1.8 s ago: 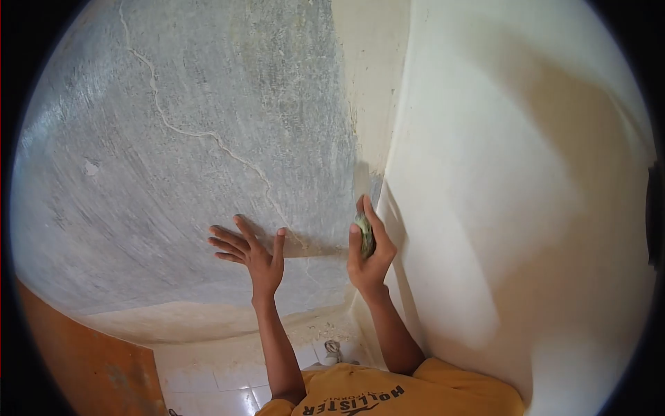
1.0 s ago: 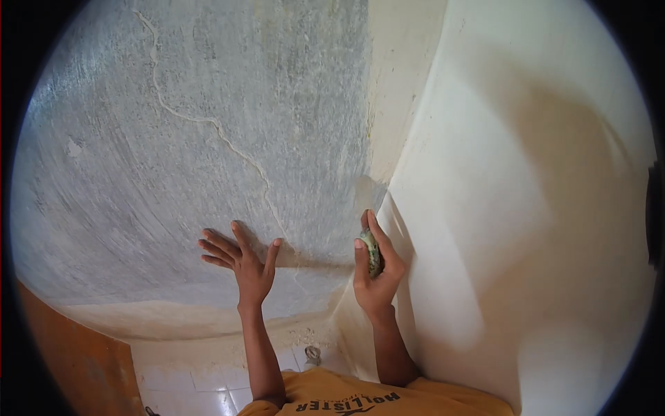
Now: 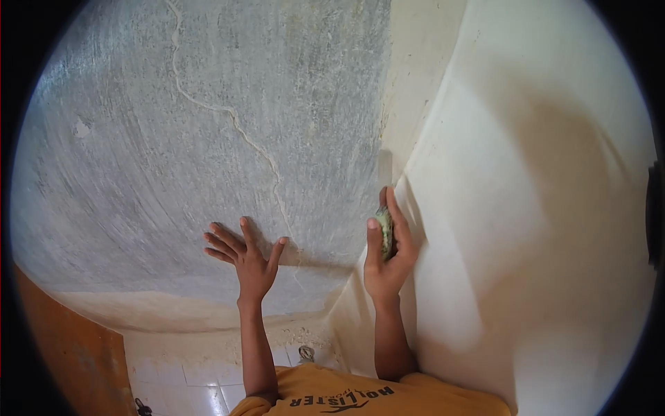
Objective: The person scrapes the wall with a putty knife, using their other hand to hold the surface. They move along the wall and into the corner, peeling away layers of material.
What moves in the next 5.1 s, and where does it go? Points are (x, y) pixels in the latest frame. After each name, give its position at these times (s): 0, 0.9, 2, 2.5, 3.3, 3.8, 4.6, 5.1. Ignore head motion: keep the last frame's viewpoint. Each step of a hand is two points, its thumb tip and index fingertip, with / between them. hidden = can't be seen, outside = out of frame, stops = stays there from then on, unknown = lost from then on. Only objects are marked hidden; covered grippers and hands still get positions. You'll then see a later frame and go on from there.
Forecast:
putty knife with green handle: (384, 205) (372, 219) (381, 208) (381, 211) (374, 214) (380, 216) (383, 207) (374, 220)
right hand: (373, 222)/(390, 194) (364, 236)/(378, 207) (370, 229)/(387, 198) (373, 228)/(388, 196) (369, 234)/(383, 200) (379, 232)/(388, 200) (379, 227)/(388, 196) (373, 235)/(379, 208)

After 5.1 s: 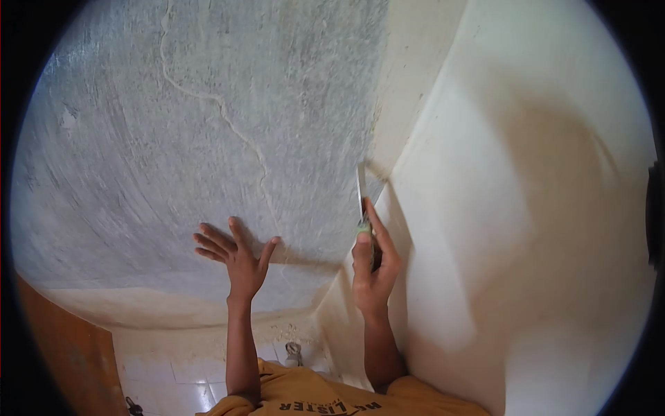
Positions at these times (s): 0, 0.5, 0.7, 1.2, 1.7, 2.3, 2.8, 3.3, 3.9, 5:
putty knife with green handle: (365, 216) (356, 191) (366, 194) (372, 197) (374, 190) (373, 197) (366, 203) (368, 195) (378, 195) (362, 205)
right hand: (363, 232)/(370, 204) (350, 212)/(363, 179) (362, 213)/(377, 179) (369, 219)/(377, 187) (371, 213)/(381, 179) (370, 217)/(377, 188) (363, 221)/(375, 188) (365, 215)/(378, 182) (373, 218)/(384, 186) (360, 222)/(374, 187)

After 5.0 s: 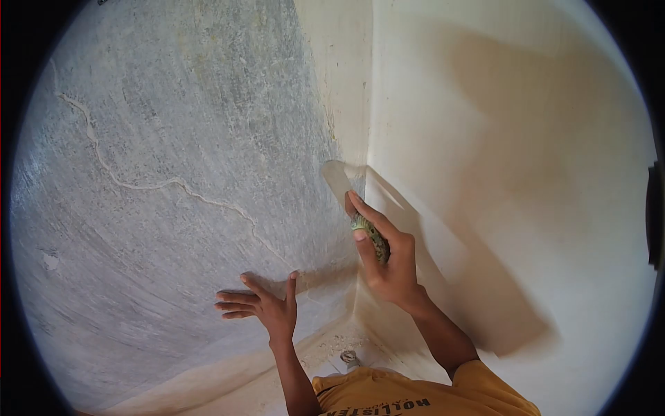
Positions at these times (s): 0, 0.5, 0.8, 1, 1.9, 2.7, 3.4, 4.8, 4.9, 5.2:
putty knife with green handle: (354, 213) (354, 193) (354, 203) (353, 205) (353, 205) (357, 199) (354, 186) (345, 264) (349, 262) (354, 227)
right hand: (359, 229)/(358, 192) (356, 212)/(358, 173) (357, 225)/(356, 186) (357, 226)/(356, 187) (357, 222)/(358, 184) (359, 220)/(361, 182) (355, 208)/(357, 168) (349, 277)/(347, 249) (352, 276)/(351, 247) (353, 243)/(355, 209)

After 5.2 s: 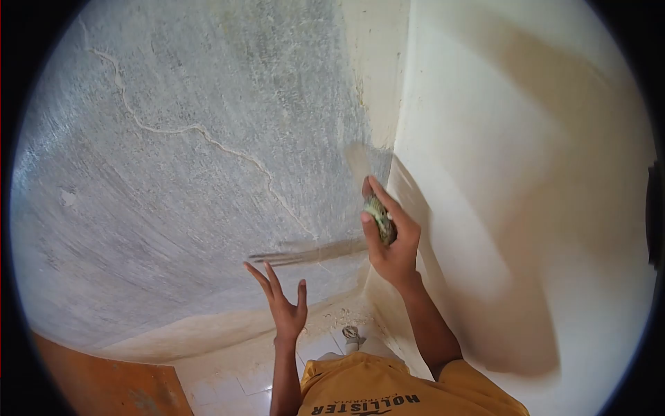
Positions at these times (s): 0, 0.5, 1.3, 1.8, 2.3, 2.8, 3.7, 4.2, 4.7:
putty knife with green handle: (371, 198) (380, 180) (381, 187) (387, 184) (391, 179) (387, 175) (386, 179) (384, 172) (379, 185)
left hand: (302, 281)/(264, 260) (289, 231)/(245, 219) (296, 235)/(252, 221) (297, 237)/(252, 222) unknown
right hand: (367, 214)/(375, 180) (377, 199)/(387, 163) (379, 203)/(386, 171) (385, 200)/(389, 168) (391, 195)/(395, 161) (386, 190)/(393, 153) (386, 194)/(391, 157) (382, 189)/(388, 152) (377, 200)/(385, 165)

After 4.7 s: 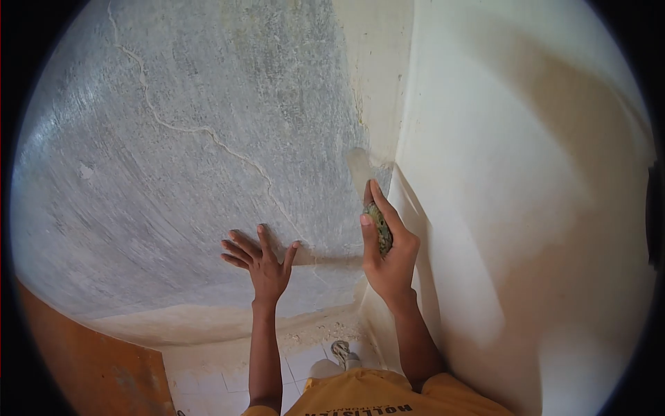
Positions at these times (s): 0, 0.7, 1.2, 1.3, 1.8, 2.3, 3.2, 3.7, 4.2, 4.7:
putty knife with green handle: (370, 202) (374, 188) (375, 197) (376, 189) (384, 167) (377, 188) (376, 193) (370, 192) (375, 186) (376, 181)
right hand: (366, 216)/(377, 182) (369, 205)/(382, 171) (369, 212)/(382, 177) (371, 205)/(385, 169) (378, 182)/(391, 146) (372, 205)/(383, 172) (372, 210)/(384, 177) (367, 207)/(379, 174) (372, 202)/(381, 169) (373, 199)/(381, 167)

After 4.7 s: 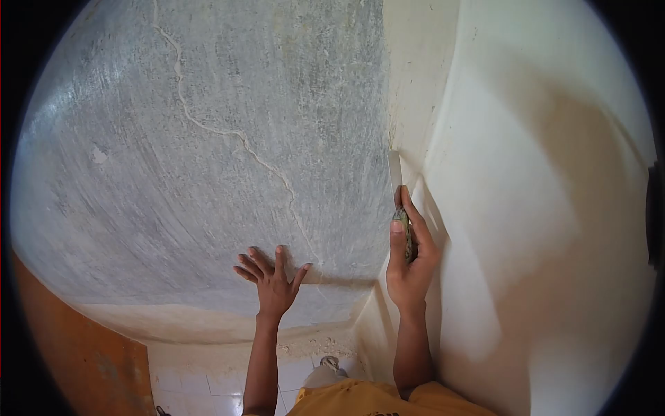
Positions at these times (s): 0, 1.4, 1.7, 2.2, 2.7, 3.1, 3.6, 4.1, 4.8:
putty knife with green handle: (400, 207) (406, 208) (405, 219) (409, 214) (405, 222) (404, 220) (400, 217) (397, 208) (388, 223)
right hand: (396, 224)/(406, 194) (401, 224)/(412, 191) (401, 232)/(411, 200) (406, 227)/(415, 196) (401, 233)/(411, 203) (399, 232)/(413, 199) (394, 232)/(409, 200) (393, 224)/(405, 189) (384, 238)/(398, 204)

